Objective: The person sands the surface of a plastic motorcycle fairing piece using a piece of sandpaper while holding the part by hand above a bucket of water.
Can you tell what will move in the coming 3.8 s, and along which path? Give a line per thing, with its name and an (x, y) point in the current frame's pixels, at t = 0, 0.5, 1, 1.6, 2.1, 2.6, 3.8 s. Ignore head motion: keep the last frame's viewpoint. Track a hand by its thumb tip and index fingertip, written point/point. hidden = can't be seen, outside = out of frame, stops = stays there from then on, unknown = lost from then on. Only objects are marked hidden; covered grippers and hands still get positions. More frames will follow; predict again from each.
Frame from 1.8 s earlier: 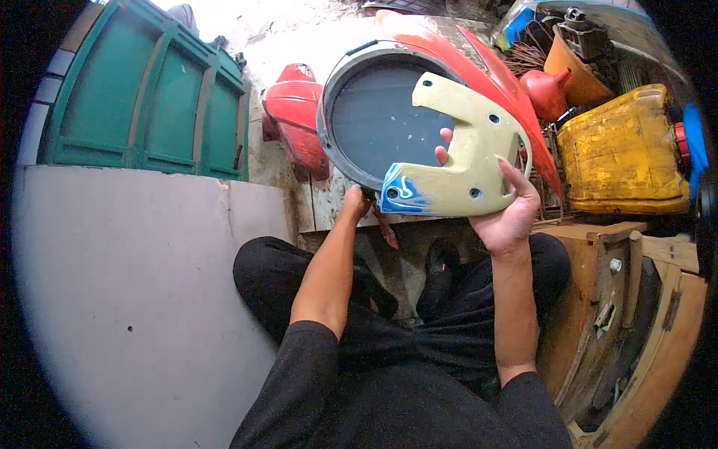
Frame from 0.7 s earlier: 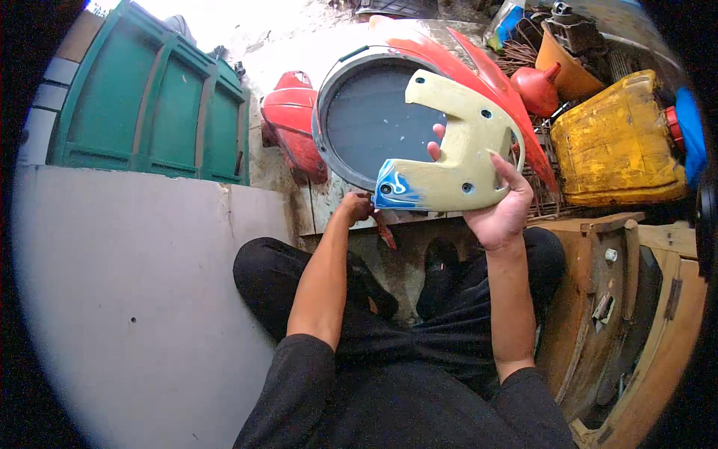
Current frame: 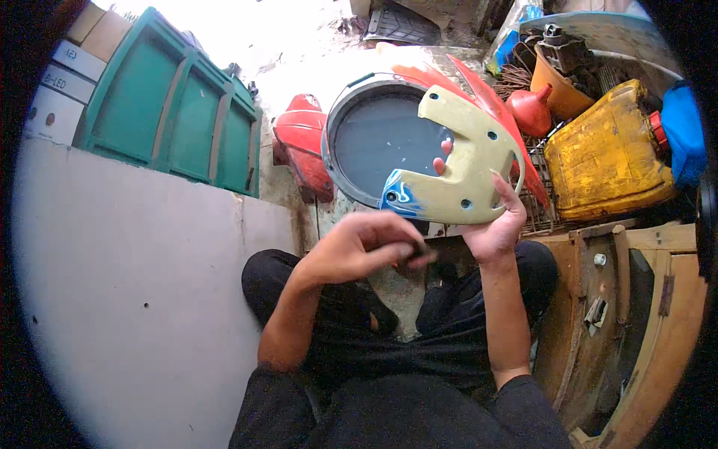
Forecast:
cream plastic fairing piece with blue tip: (475, 163) (470, 168) (471, 173) (473, 177) (480, 180) stops
small folded piece of sandpaper: (417, 257) (376, 204) (387, 206) (405, 217) (413, 231) (395, 206) (384, 199)
left hand: (406, 253)/(416, 242) (386, 207)/(385, 189) (393, 213)/(393, 195) (403, 227)/(411, 200) (403, 237)/(421, 216) (395, 213)/(403, 192) (385, 206)/(389, 191)
right hand: (502, 174)/(473, 137) (494, 181)/(468, 143) (487, 190)/(469, 148) (487, 197)/(474, 153) (491, 201)/(480, 156) (482, 210)/(480, 160) (495, 211)/(485, 159)

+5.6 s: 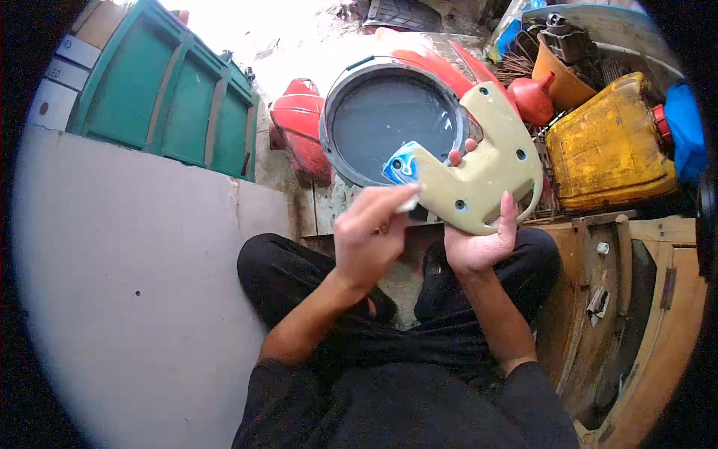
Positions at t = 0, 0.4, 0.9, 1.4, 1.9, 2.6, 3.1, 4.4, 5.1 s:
cream plastic fairing piece with blue tip: (496, 168) (488, 171) (482, 168) (479, 166) (486, 165) (486, 169) (464, 156) (450, 149) (465, 139)
small folded piece of sandpaper: (407, 204) (426, 204) (395, 209) (395, 190) (388, 188) (443, 231) (345, 165) (333, 166) hidden
left hand: (404, 213)/(421, 191) (412, 212)/(432, 189) (392, 212)/(410, 191) (380, 194)/(399, 172) (382, 191)/(395, 170) (424, 236)/(451, 213) (346, 168)/(348, 152) (335, 168)/(338, 160) (367, 195)/(364, 192)
right hand: (514, 194)/(495, 145) (501, 197)/(487, 150) (528, 189)/(487, 141) (531, 186)/(484, 139) (537, 185)/(492, 138) (527, 195)/(487, 146) (520, 159)/(468, 127) (489, 157)/(445, 137) (509, 150)/(462, 125)

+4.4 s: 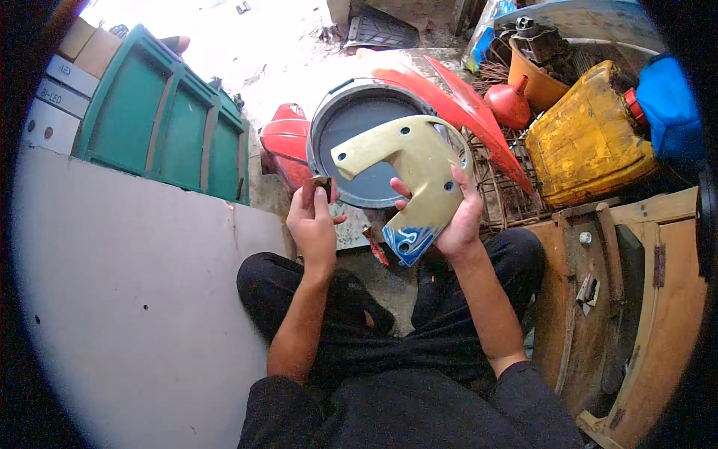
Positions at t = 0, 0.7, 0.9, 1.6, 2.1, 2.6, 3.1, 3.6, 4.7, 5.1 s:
cream plastic fairing piece with blue tip: (425, 162) (437, 150) (444, 150) (427, 149) (441, 152) stops
left hand: (322, 188)/(324, 180) (357, 212)/(354, 210) (354, 210)/(356, 206) (346, 214)/(345, 213) (359, 220)/(358, 217) (358, 221)/(354, 215) (357, 219)/(359, 218) (353, 222)/(353, 216) stops
right hand: (462, 165)/(420, 151) (479, 156)/(434, 138) (487, 157)/(443, 138) (472, 155)/(430, 138) (483, 159)/(443, 142) stops

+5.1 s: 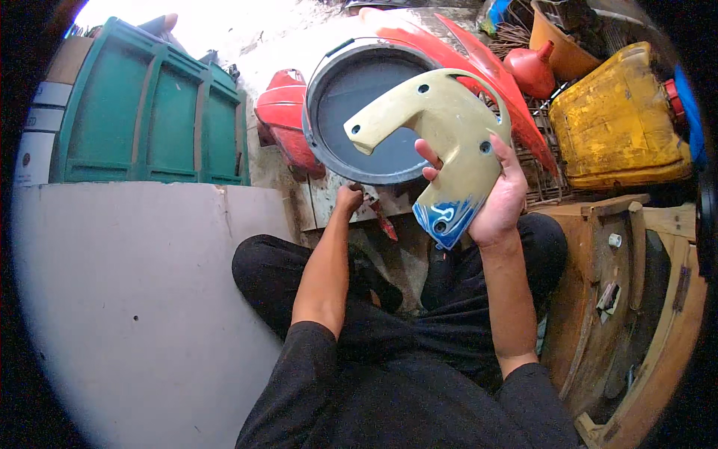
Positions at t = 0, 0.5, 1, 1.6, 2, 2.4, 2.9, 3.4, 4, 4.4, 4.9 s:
cream plastic fairing piece with blue tip: (453, 125) (458, 124) (453, 124) (452, 124) (451, 123) (457, 126) (452, 126) (455, 126) (449, 126) (446, 125) (419, 138)
small folded piece of sandpaper: hidden hidden hidden hidden hidden hidden hidden hidden hidden (349, 238) (387, 159)
left hand: (360, 194)/(359, 187) (365, 193)/(362, 188) (364, 193)/(360, 185) (357, 192)/(352, 188) (362, 188)/(358, 181) (369, 189)/(364, 179) (368, 192)/(362, 184) (364, 192)/(361, 189) (358, 191)/(360, 195) (344, 239)/(352, 230) (409, 168)/(405, 143)

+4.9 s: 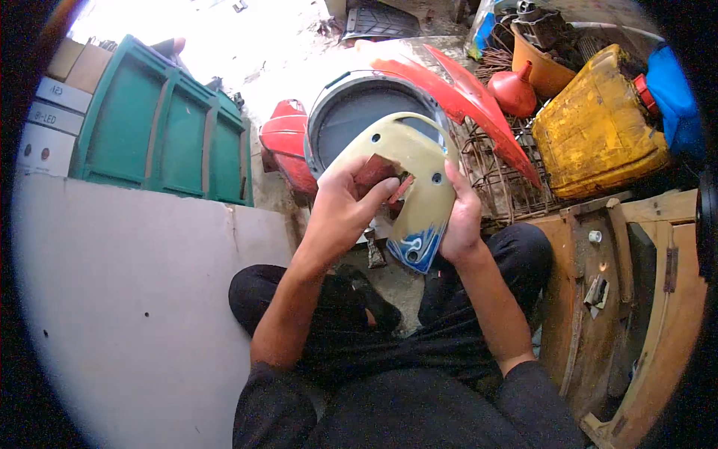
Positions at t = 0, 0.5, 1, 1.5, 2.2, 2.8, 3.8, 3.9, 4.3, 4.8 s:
cream plastic fairing piece with blue tip: (408, 159) (398, 164) (397, 165) (398, 166) (400, 166) (394, 169) stops
small folded piece of sandpaper: (380, 177) (379, 183) (386, 188) (395, 198) (388, 211) (386, 190) (410, 207) (414, 217) (381, 197) (406, 210)
left hand: (399, 183)/(396, 163) (397, 190)/(395, 172) (391, 193)/(390, 178) (390, 207)/(400, 185) (385, 219)/(398, 205) (393, 196)/(397, 186) (400, 218)/(410, 192) (401, 225)/(415, 198) (376, 203)/(391, 185) (396, 215)/(412, 194)
right hand: (452, 161)/(410, 152) (438, 164)/(403, 160) (438, 167)/(402, 162) (439, 167)/(404, 161) (444, 162)/(403, 157) (436, 164)/(395, 164) (436, 170)/(397, 166) stops

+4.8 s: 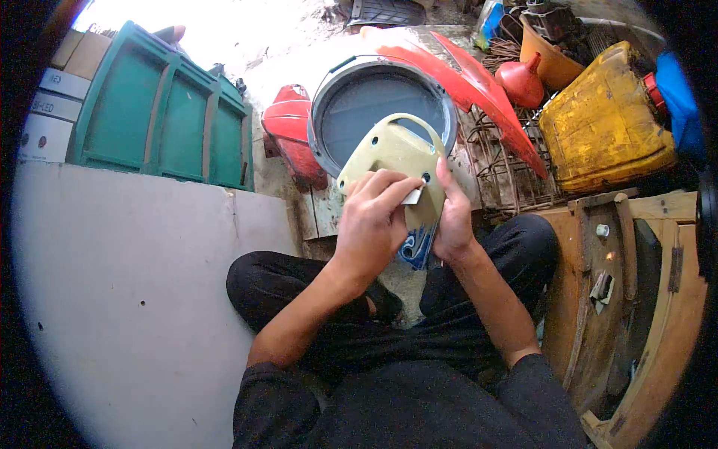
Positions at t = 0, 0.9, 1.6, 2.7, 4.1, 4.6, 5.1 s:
cream plastic fairing piece with blue tip: (401, 158) (412, 152) (395, 158) (415, 151) (404, 156) stops
small folded piece of sandpaper: (412, 196) (409, 211) (406, 194) (422, 233) (400, 189) (395, 213) (374, 186)
left hand: (401, 202)/(418, 181) (397, 221)/(417, 206) (400, 202)/(412, 188) (401, 241)/(429, 225) (393, 198)/(410, 173) (385, 220)/(407, 208) (386, 188)/(394, 180)
right hand: (446, 157)/(402, 151) (462, 150)/(415, 141) (434, 164)/(392, 163) (469, 147)/(423, 139) (461, 152)/(411, 142) stops

